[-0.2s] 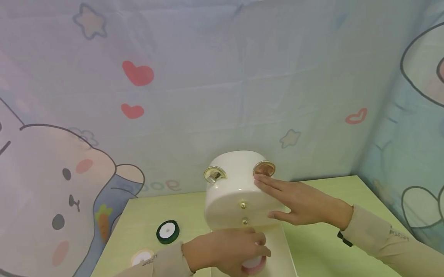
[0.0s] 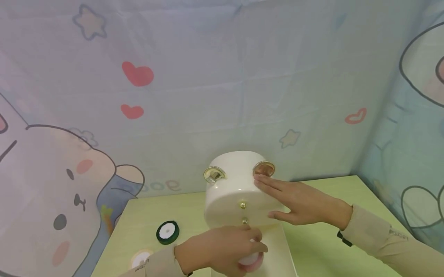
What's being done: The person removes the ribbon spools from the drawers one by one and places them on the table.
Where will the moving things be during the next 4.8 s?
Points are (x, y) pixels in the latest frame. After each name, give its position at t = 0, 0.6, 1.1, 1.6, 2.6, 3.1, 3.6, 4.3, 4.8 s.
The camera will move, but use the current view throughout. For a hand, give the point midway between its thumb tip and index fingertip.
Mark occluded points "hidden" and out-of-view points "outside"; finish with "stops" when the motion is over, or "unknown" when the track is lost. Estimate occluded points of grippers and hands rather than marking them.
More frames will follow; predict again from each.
pink ribbon spool: (250, 259) (223, 260) (189, 250) (178, 255) (179, 264) stops
left hand: (251, 252) (231, 256) (199, 246) (190, 248) (190, 258) (191, 260) (192, 260) (194, 250) (213, 251)

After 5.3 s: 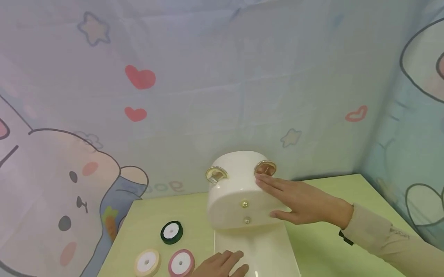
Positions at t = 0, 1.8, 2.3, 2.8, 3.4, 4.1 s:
cream plastic drawer: (255, 255) hidden hidden hidden (250, 240) (249, 233)

